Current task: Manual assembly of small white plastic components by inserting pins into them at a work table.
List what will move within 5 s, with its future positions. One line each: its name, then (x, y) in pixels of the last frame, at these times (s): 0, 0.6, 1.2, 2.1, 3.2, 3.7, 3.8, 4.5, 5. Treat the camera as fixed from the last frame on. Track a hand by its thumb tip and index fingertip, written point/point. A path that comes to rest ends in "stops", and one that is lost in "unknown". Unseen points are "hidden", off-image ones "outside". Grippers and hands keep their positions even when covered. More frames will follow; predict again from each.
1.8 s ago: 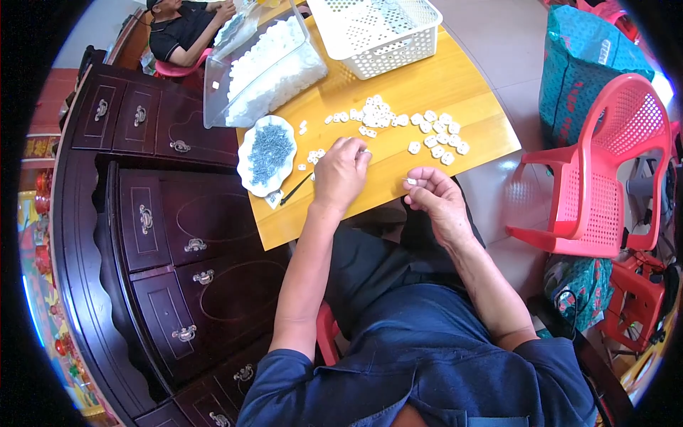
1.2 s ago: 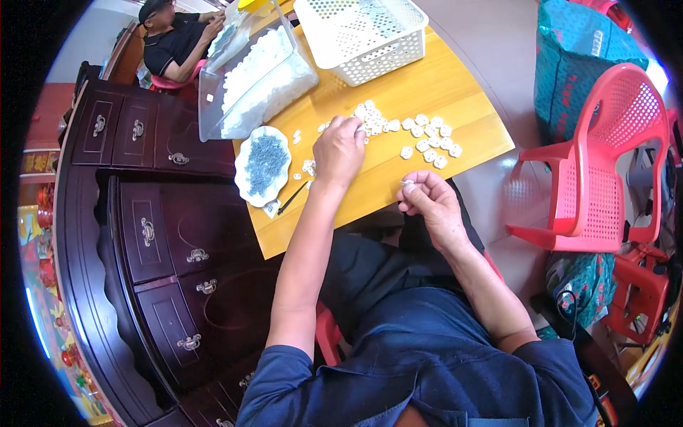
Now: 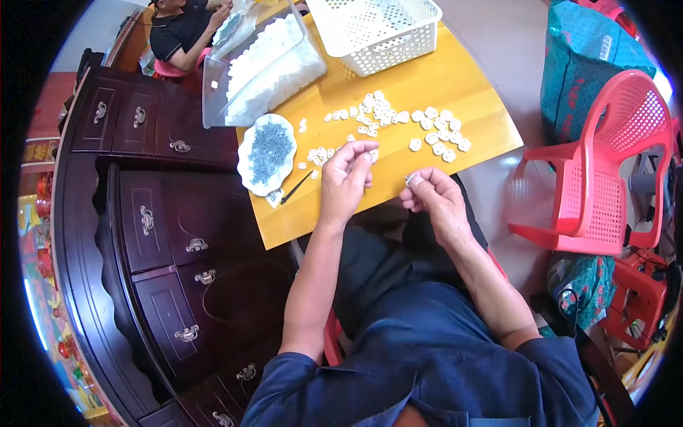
small white plastic piece with pins: (410, 179) (405, 184) (408, 182) (403, 185) hidden (402, 189) stops
small white two-hole plastic piece: (374, 155) (390, 179) (398, 187) (380, 188) (389, 185) (389, 186) (389, 186) (393, 191) (397, 189)
left hand: (369, 154)/(375, 146) (388, 181)/(390, 171) (393, 190)/(397, 177) (380, 188)/(381, 178) (386, 192)/(388, 175) (386, 194)/(389, 176) (386, 194)/(389, 176) (393, 197)/(397, 181) (405, 197)/(403, 175)

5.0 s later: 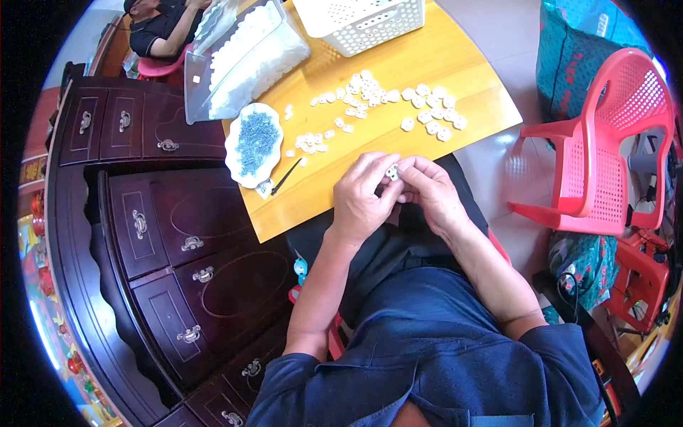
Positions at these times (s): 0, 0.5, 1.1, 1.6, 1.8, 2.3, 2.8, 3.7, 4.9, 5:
left hand: (399, 180)/(396, 157) (395, 181)/(393, 162) (396, 181)/(396, 160) (395, 178)/(396, 162) (395, 177)/(395, 163) (397, 174)/(396, 162) (395, 172)/(393, 160) (403, 118)/(393, 97) (360, 132)/(356, 115) (352, 131)/(348, 114)
right hand: (402, 164)/(394, 171) (401, 167)/(394, 173) (402, 166)/(394, 173) (402, 167)/(394, 174) (401, 168)/(393, 175) (404, 167)/(396, 173) (403, 164)/(395, 171) (418, 152)/(420, 157) (404, 163)/(407, 169) (404, 163)/(407, 169)

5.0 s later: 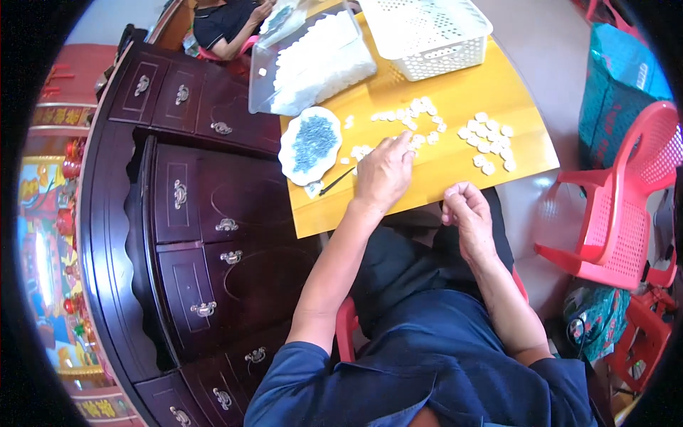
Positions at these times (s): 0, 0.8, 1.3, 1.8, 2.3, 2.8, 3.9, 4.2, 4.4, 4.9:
left hand: (405, 152)/(404, 135) (321, 152)/(319, 148) (314, 144)/(314, 144) (399, 125)/(398, 123) (417, 127)/(416, 129) (412, 121)/(414, 120) (433, 195)/(434, 195) (431, 201)/(433, 199) (427, 204)/(428, 204) (417, 203)/(416, 206)
right hand: (448, 190)/(450, 196) (441, 196)/(444, 200) (441, 197)/(443, 199) (442, 196)/(444, 199) (443, 194)/(444, 198) (444, 195)/(445, 197) (448, 191)/(441, 198) (444, 195)/(440, 203) (439, 202)/(438, 207) (439, 172)/(443, 174)

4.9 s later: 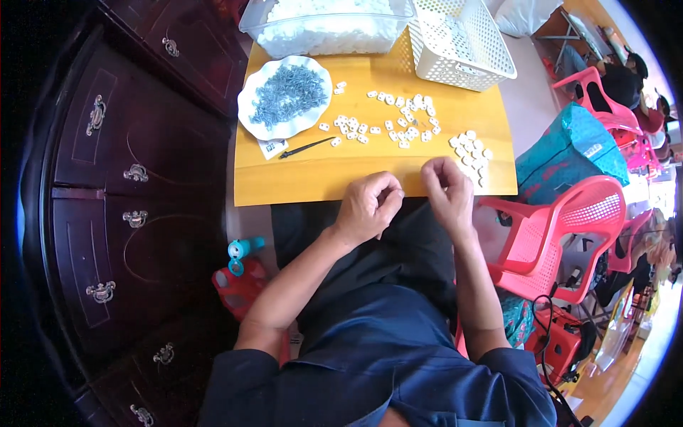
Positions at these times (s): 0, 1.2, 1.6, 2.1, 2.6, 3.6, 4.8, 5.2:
small white two-hole plastic piece: (426, 136) (426, 136) (426, 132) (417, 157) (405, 186) (401, 192) stops
left hand: (399, 193)/(396, 196) (400, 195)/(395, 199) (401, 195)/(395, 198) (400, 197)/(395, 200) (394, 188)/(392, 190) (388, 191)/(386, 194) (390, 191)/(391, 186) (390, 197)/(397, 179)
right hand: (427, 170)/(428, 172) (443, 123)/(444, 119) (430, 134)/(435, 130) (437, 144)/(438, 141) (408, 187)/(402, 184) (401, 193)/(396, 187) (403, 192)/(399, 184) (407, 193)/(406, 183)

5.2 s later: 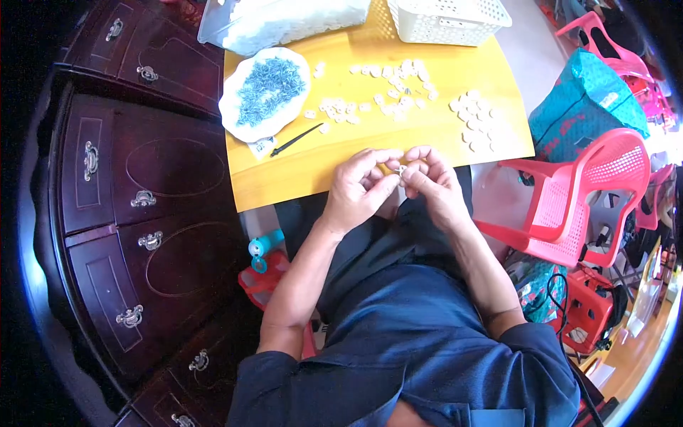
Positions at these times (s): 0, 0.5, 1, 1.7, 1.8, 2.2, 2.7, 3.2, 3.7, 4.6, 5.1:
small white two-hole plastic piece: (402, 171) (404, 169) (425, 154) (430, 151) (430, 150) (431, 150) (423, 153) (415, 159) (411, 160) (406, 165) (401, 166)
small white two-hole plastic piece: hidden hidden hidden hidden hidden (402, 76) (402, 147) (397, 159) (394, 155) (399, 159) (397, 165)
left hand: (391, 176)/(395, 156) (397, 173)/(399, 173) (395, 133)/(396, 125) (398, 74)/(402, 72) (398, 75)/(400, 73) (396, 79)/(400, 78) (394, 146)/(397, 141) (390, 156)/(395, 153) (395, 155)/(395, 142) (392, 159)/(401, 152) (396, 162)/(405, 155)
right hand: (409, 169)/(407, 158) (412, 170)/(404, 166) (432, 155)/(431, 153) (435, 152)/(433, 151) unknown

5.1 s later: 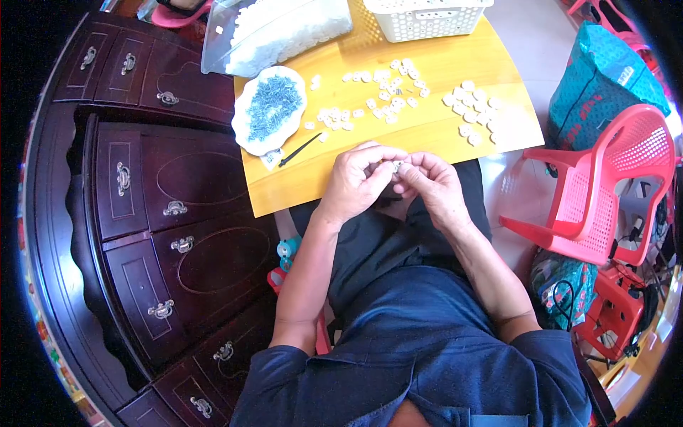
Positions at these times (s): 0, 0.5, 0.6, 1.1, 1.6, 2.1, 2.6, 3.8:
small white two-hole plastic piece: (398, 167) (402, 164) (403, 163) (406, 161) (409, 158) (407, 162) (408, 162) (431, 143)
small white two-hole plastic piece: (395, 167) (399, 164) (400, 163) (404, 161) (407, 158) (404, 162) (406, 162) (429, 142)
left hand: (392, 164)/(401, 156) (406, 171)/(406, 149) (405, 172)/(405, 152) (405, 169)/(405, 154) (402, 167)/(394, 121) (407, 169)/(405, 147) (407, 165)/(409, 150) (408, 91)/(406, 90)
right hand: (403, 166)/(398, 166) (415, 158)/(406, 161) (416, 157)/(405, 160) (413, 160)/(402, 167) (418, 154)/(405, 159) (417, 155)/(405, 162) (417, 157)/(406, 162) (443, 138)/(427, 146)

